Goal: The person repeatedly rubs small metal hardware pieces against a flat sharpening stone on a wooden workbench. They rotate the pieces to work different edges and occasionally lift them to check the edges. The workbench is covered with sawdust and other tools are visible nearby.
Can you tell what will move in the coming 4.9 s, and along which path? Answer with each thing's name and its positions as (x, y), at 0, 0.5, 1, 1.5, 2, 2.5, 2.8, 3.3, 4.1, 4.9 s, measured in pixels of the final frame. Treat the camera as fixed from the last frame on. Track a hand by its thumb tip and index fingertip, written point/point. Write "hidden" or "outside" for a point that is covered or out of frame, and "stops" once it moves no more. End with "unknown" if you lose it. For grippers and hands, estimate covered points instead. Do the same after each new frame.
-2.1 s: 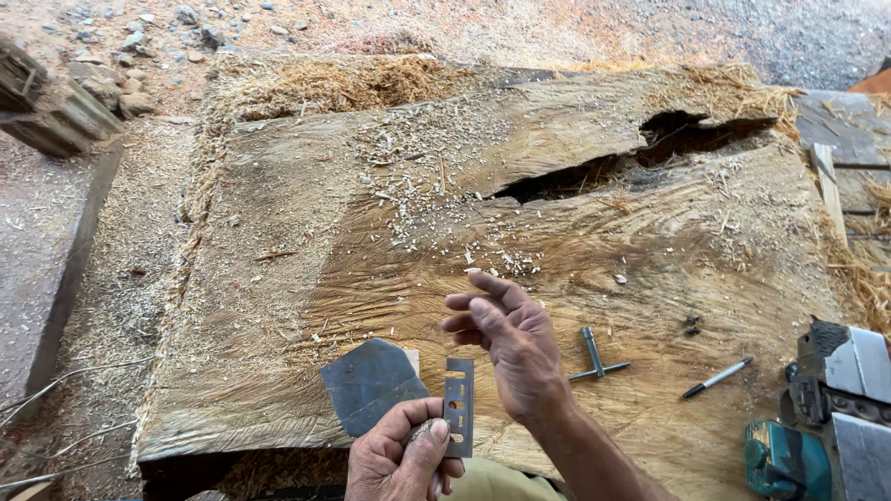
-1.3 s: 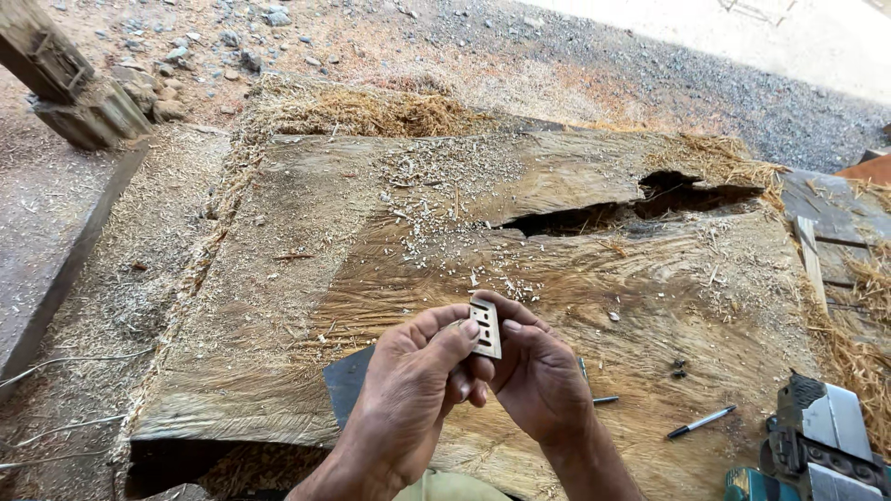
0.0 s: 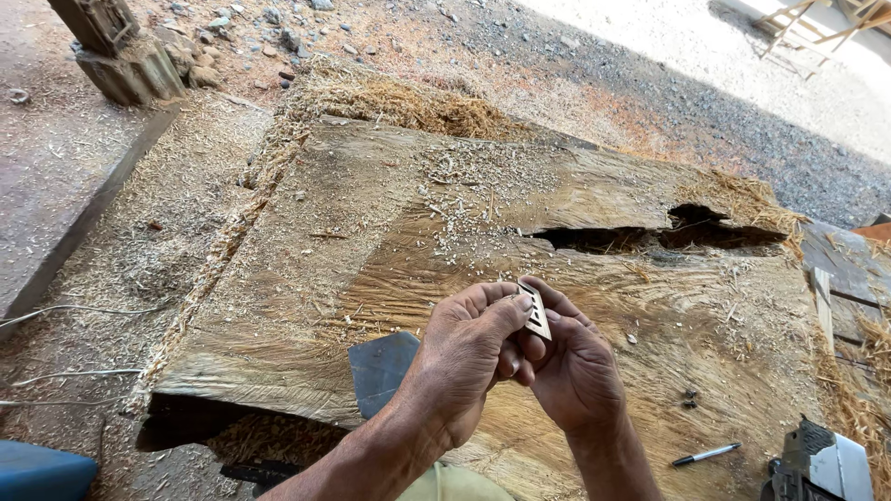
slotted steel planer blade: (535, 312) (357, 340) (327, 432) (356, 438) (357, 449) (357, 440) (352, 440) (375, 442) (378, 440) (378, 425)
flat dark gray sharpening stone: (384, 373) (384, 373) (417, 386) (434, 393) (436, 389) (440, 398) (432, 402) (421, 392) (420, 412) (424, 400)
left hand: (525, 298)/(536, 308) (347, 348)/(352, 329) (318, 437)/(323, 419) (347, 441)/(352, 423) (348, 454)/(353, 435) (349, 442)/(352, 424) (344, 445)/(346, 425) (367, 450)/(367, 422) (372, 453)/(370, 420) (374, 440)/(370, 406)
right hand: (553, 310)/(527, 281) (454, 382)/(464, 360) (454, 424)/(466, 419) (460, 445)/(474, 426) (413, 438)/(438, 374) (428, 407)/(438, 364) (430, 402)/(423, 371) (410, 388)/(422, 338) (428, 423)/(417, 392) (429, 411)/(416, 386)

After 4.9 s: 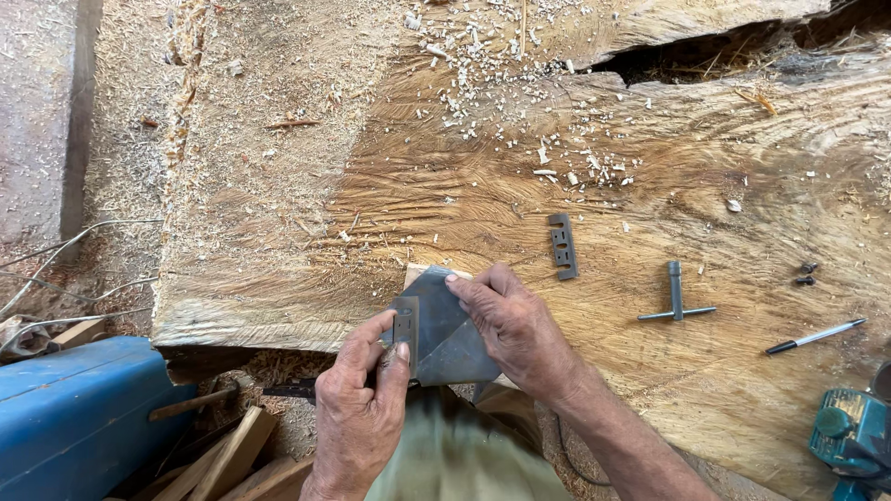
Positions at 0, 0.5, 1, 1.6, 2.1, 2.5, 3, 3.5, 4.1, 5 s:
slotted steel planer blade: (405, 334) (415, 335) (416, 332) (416, 336) (423, 277) (419, 280) (415, 285) hidden hidden hidden
flat dark gray sharpening stone: (444, 330) (453, 348) (454, 349) (444, 347) (447, 342) (443, 338) (444, 339) (437, 343) stops
left hand: (403, 351)/(393, 313) (413, 349)/(406, 316) (416, 361)/(395, 312) (418, 340)/(403, 278) (409, 325)/(398, 267) (406, 321)/(399, 276) (405, 327)/(395, 277) (407, 335)/(398, 284) (405, 334)/(400, 280) (401, 348)/(396, 293)
right hand: (463, 310)/(444, 285) (461, 317)/(442, 301) (466, 325)/(441, 305) (458, 331)/(433, 299) (455, 327)/(435, 300) (455, 325)/(433, 295) (460, 326)/(433, 295) (462, 326)/(433, 297) (447, 344)/(441, 303) (448, 346)/(442, 304)

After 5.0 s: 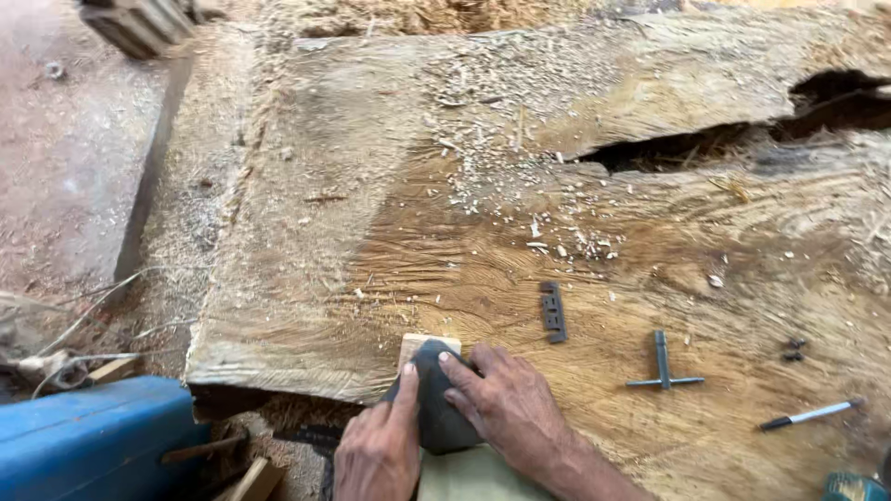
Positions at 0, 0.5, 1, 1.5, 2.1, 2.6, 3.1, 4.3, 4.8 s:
slotted steel planer blade: hidden (422, 358) hidden hidden (418, 359) (432, 360) (431, 348) (431, 337) (428, 321)
left hand: (408, 401)/(407, 349) (411, 399)/(402, 352) (410, 393)/(408, 342) (416, 389)/(411, 341) (413, 396)/(398, 340) (420, 381)/(409, 333) (424, 374)/(412, 333) (420, 378)/(410, 333) (423, 362)/(411, 318)

